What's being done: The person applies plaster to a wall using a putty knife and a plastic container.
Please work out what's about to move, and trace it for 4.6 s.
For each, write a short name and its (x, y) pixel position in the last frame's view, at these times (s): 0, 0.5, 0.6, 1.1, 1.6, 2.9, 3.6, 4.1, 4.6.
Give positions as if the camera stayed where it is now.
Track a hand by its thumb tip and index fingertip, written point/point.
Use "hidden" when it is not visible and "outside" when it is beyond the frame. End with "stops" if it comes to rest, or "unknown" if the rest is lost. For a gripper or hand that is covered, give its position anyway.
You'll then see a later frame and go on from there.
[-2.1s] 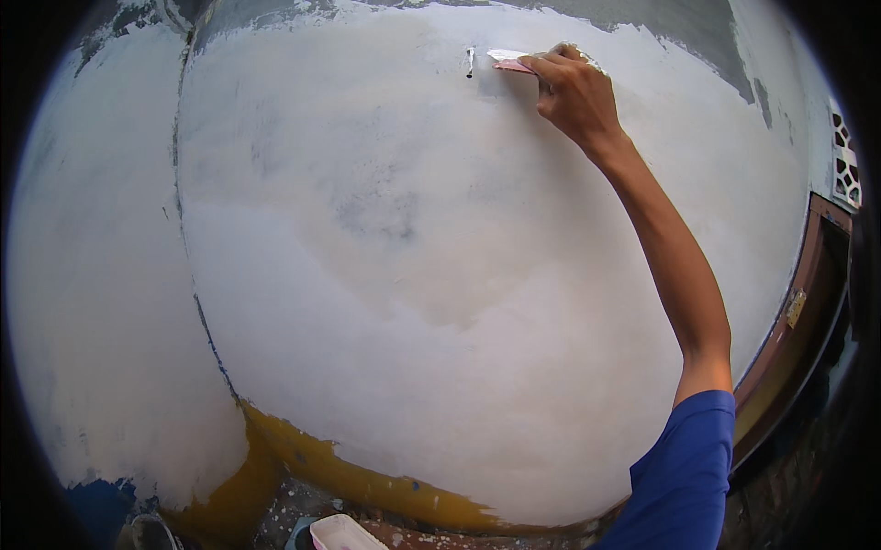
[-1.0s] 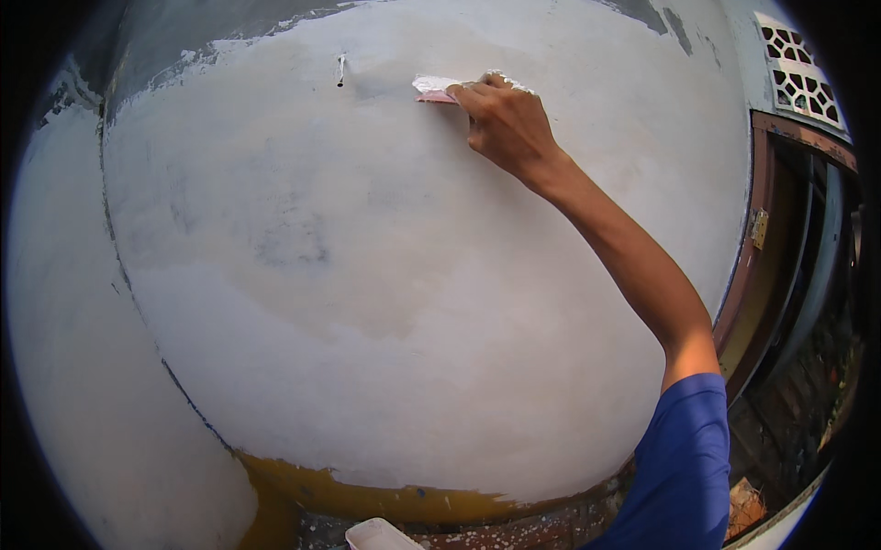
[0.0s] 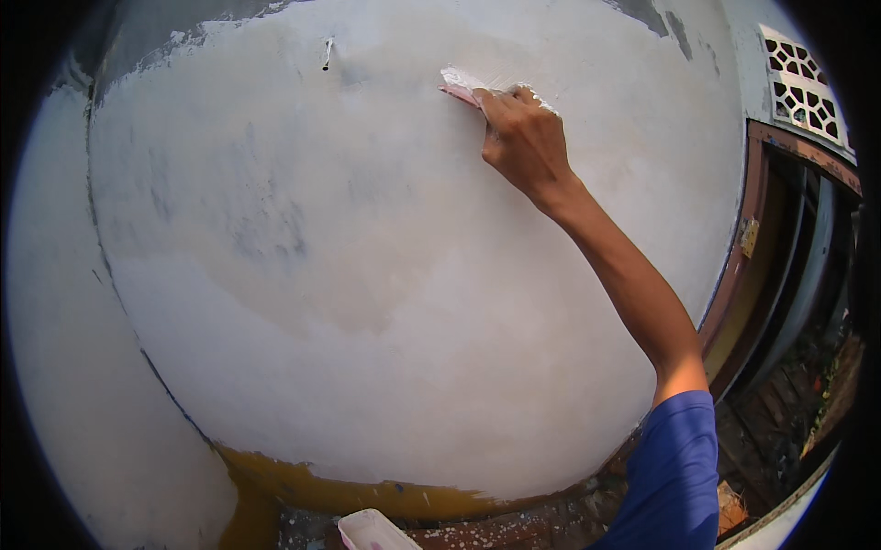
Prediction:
red plastic putty knife: (474, 89) (545, 126) (546, 140) (499, 102) (567, 102) (630, 33) (493, 107) (494, 83) (424, 135)
pink rectangular plastic container: hidden hidden hidden hidden hidden (366, 528) (364, 537) (354, 541) hidden
right hand: (503, 123)/(490, 103) (568, 154)/(548, 129) (568, 155)/(552, 132) (527, 129)/(515, 104) (591, 114)/(581, 89) (627, 53)/(627, 31) (513, 138)/(486, 109) (501, 106)/(495, 79) (445, 169)/(413, 145)

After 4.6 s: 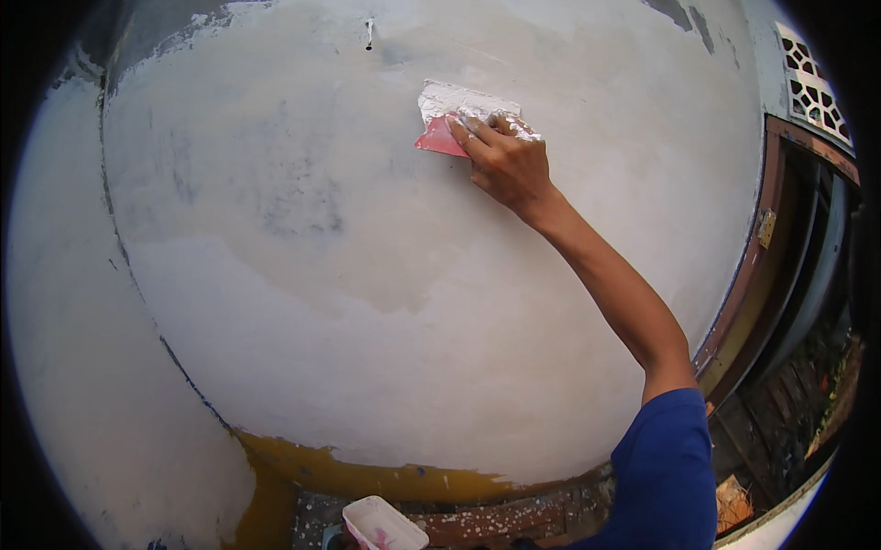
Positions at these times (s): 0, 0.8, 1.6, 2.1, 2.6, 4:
red plastic putty knife: (463, 115) (515, 33) (429, 104) (350, 122) (458, 61) (443, 12)
right hand: (483, 150)/(452, 125) (522, 52)/(515, 34) (453, 133)/(432, 101) (381, 147)/(372, 136) (475, 86)/(459, 62) (470, 27)/(445, 9)

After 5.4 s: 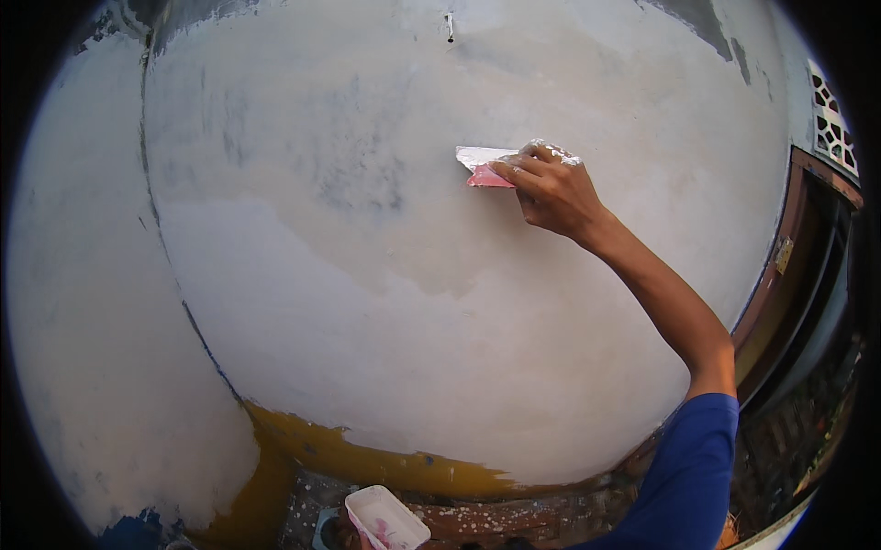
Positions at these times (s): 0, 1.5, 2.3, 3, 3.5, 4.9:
red plastic putty knife: (493, 165) (497, 104) (630, 8) (652, 14) (557, 89) (553, 9)
pink rectangular plastic container: hidden (433, 545) outside (408, 549) (432, 542) (408, 547)
right hand: (526, 173)/(498, 164) (513, 130)/(507, 126) (639, 19)/(629, 8) (656, 30)/(649, 13) (579, 112)/(565, 93) (560, 27)/(546, 14)

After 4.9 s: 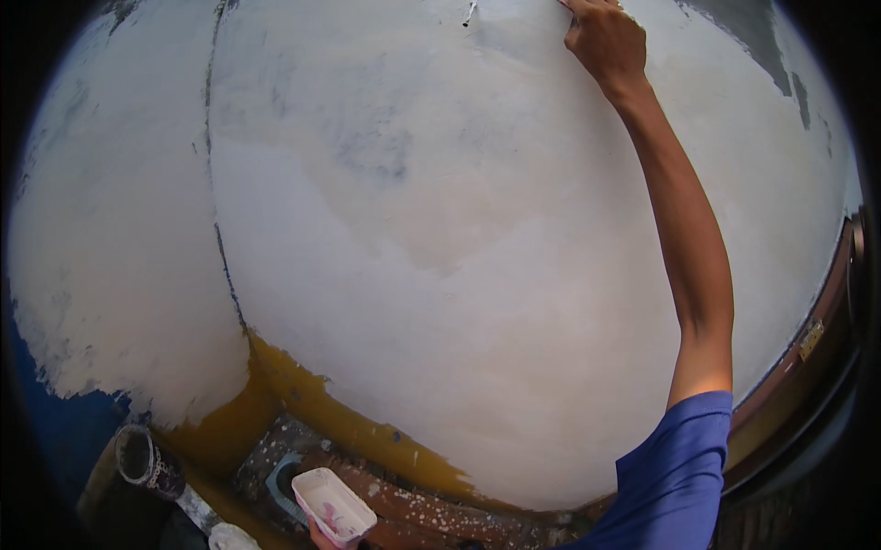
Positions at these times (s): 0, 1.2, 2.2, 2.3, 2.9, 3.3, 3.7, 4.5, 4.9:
red plastic putty knife: (564, 3) (641, 66) (672, 122) (590, 173) (710, 154) (586, 175) (595, 176) (618, 157) (675, 109)
pink rectangular plastic container: (333, 506) (326, 508) hidden hidden (353, 498) (350, 500) (346, 502) (348, 499) hidden
right hand: (570, 20)/(559, 8) (650, 86)/(641, 65) (674, 151)/(670, 120) (603, 205)/(589, 178) (707, 174)/(702, 150) (611, 202)/(601, 172) (623, 203)/(610, 173) (625, 198)/(612, 165) (677, 142)/(670, 115)

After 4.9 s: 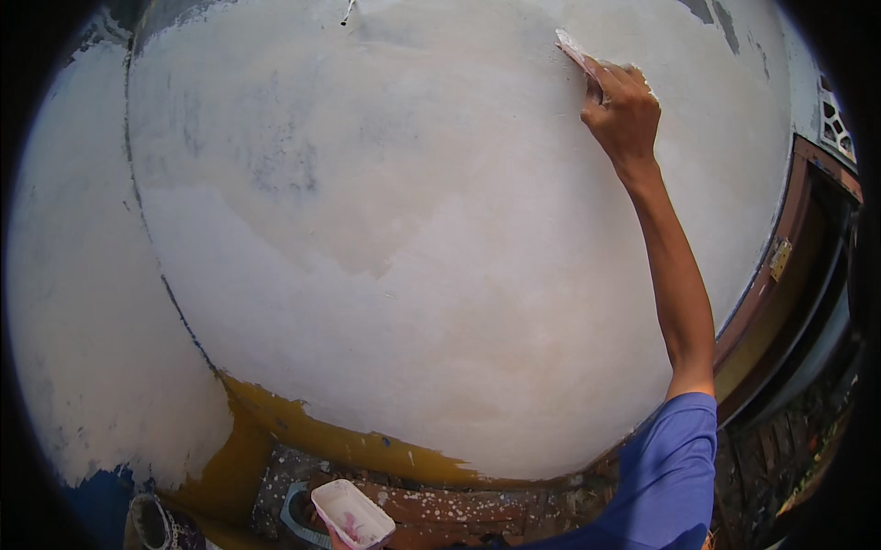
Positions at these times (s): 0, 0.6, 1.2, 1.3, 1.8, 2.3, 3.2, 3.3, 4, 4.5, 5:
red plastic putty knife: (580, 58) (555, 95) (587, 77) (556, 113) (619, 112) (544, 134) (599, 13) (581, 31) (580, 56) (690, 54) (596, 28)
right hand: (587, 91)/(575, 64) (570, 128)/(552, 97) (600, 106)/(584, 76) (568, 143)/(547, 119) (618, 133)/(618, 109) (561, 169)/(542, 136) (611, 26)/(601, 7) (606, 51)/(585, 27) (598, 80)/(581, 53) (694, 70)/(693, 48) (612, 41)/(594, 19)

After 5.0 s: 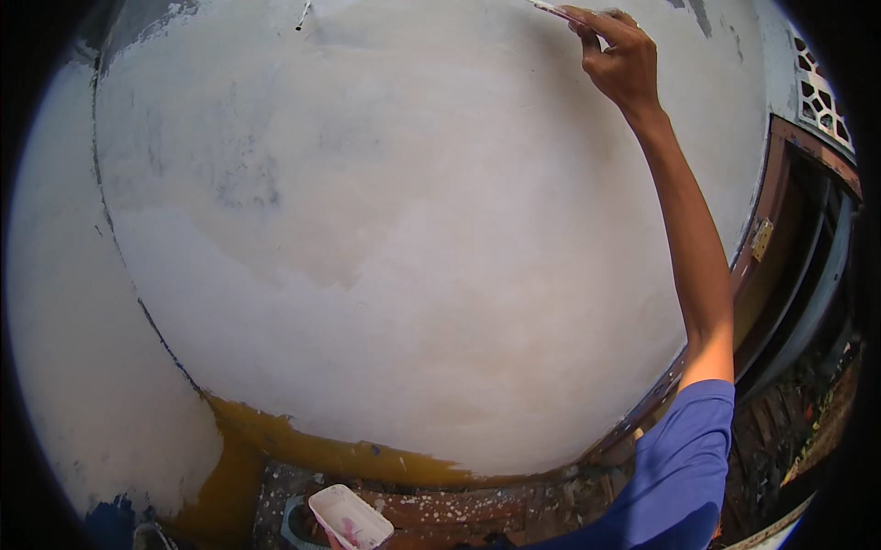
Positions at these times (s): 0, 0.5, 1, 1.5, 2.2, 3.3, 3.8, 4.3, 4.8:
red plastic putty knife: (564, 15) (546, 97) (609, 72) (541, 88) (549, 84) (543, 72) (348, 494) (304, 535) (301, 534)
pink rectangular plastic container: (350, 518) (353, 526) (348, 526) (348, 528) hidden (346, 526) (324, 533) outside outside
left hand: (360, 532)/(349, 521) (361, 542)/(343, 527) (325, 538)/(346, 525) (324, 538)/(345, 526) unknown
right hand: (581, 28)/(562, 6) (559, 128)/(536, 103) (611, 90)/(602, 63) (557, 114)/(540, 84) (577, 108)/(555, 83) (563, 101)/(539, 68) (360, 491)/(355, 482) (319, 541)/(303, 525) (314, 539)/(297, 529)

